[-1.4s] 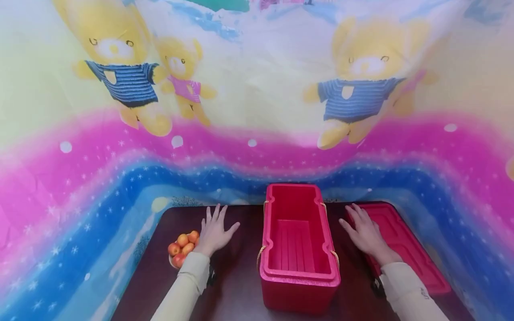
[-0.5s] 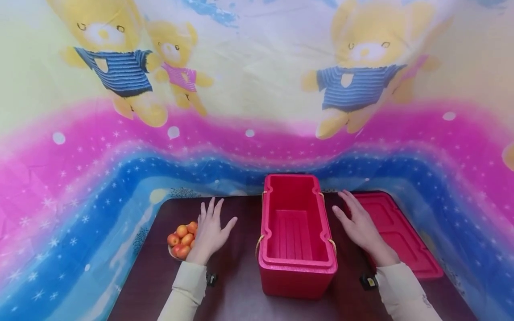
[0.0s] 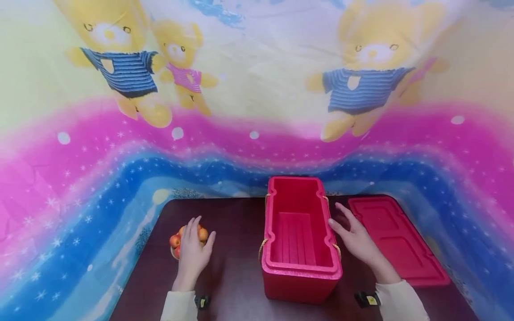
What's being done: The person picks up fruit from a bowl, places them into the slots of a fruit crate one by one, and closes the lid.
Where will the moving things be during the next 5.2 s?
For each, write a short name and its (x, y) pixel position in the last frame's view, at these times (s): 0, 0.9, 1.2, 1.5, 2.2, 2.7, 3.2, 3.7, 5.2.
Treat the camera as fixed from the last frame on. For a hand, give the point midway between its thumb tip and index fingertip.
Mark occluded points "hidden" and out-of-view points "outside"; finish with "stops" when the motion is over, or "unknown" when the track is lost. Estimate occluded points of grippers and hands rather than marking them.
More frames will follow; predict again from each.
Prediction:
small orange-yellow fruit: (202, 235) (202, 235) (202, 235) (202, 235) (208, 228) (207, 221) (208, 213) (211, 202) (247, 178)
left hand: (209, 225) (205, 235) (207, 233) (208, 234) (208, 235) (206, 228) (206, 220) (210, 210) (247, 187)
right hand: (336, 213) (324, 220) (321, 222) (325, 224) stops

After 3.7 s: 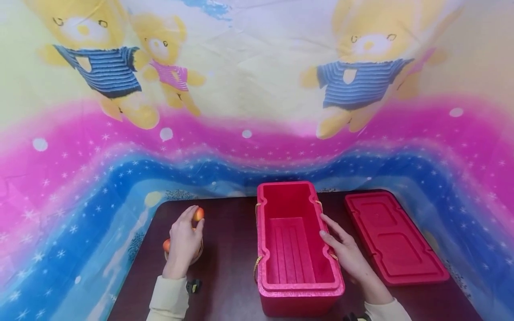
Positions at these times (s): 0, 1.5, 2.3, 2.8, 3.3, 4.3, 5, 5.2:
small orange-yellow fruit: (198, 214) (233, 191) (248, 192) (258, 193) (264, 196) (274, 204) (275, 210) (275, 210)
left hand: (203, 213) (240, 190) (255, 192) (266, 195) (273, 198) (282, 206) (283, 213) (284, 213)

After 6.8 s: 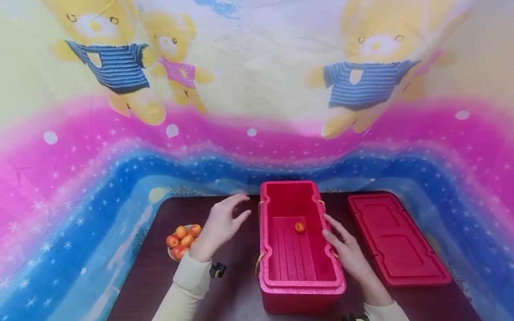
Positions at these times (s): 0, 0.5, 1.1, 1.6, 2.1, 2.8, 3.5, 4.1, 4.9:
small red-orange fruit: (172, 241) (172, 241) hidden hidden (175, 236) (173, 234) (175, 216) (182, 203) (206, 185)
left hand: (252, 205) (207, 213) (188, 228) (186, 231) (179, 235) (176, 233) (180, 214) (188, 200) (212, 184)

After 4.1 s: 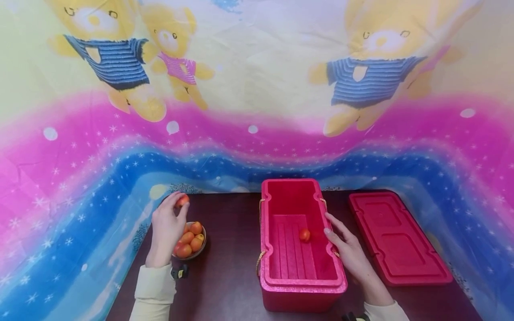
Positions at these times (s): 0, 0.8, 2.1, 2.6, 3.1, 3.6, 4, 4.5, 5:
small red-orange fruit: (182, 201) (206, 183) (238, 180) (246, 180) (259, 181) (270, 184) (275, 186) (280, 190) (283, 191)
left hand: (188, 198) (213, 182) (245, 180) (254, 180) (267, 183) (278, 187) (284, 188) (288, 191) (293, 193)

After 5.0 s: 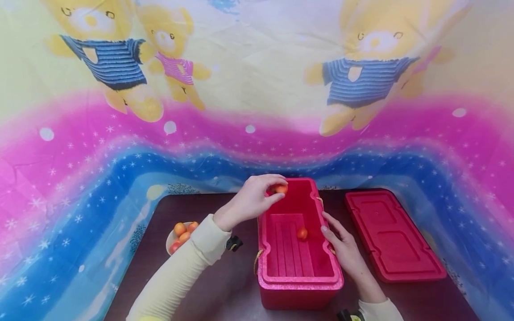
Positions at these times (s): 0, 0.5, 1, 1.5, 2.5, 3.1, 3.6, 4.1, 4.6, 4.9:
small red-orange fruit: (280, 189) (283, 195) (287, 199) (290, 200) (293, 213) stops
left hand: (290, 192) (293, 200) (296, 205) (298, 207) (294, 206) (269, 197) (223, 199) (193, 215) (199, 222) (200, 224)

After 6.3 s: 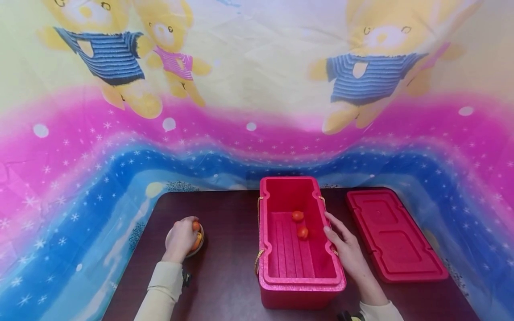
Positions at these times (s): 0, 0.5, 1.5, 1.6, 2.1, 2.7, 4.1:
small orange fruit: (195, 226) (194, 220) (204, 198) (206, 196) (216, 191) (229, 186) (251, 185)
left hand: (199, 226) (198, 220) (208, 198) (211, 196) (222, 190) (235, 185) (257, 186)

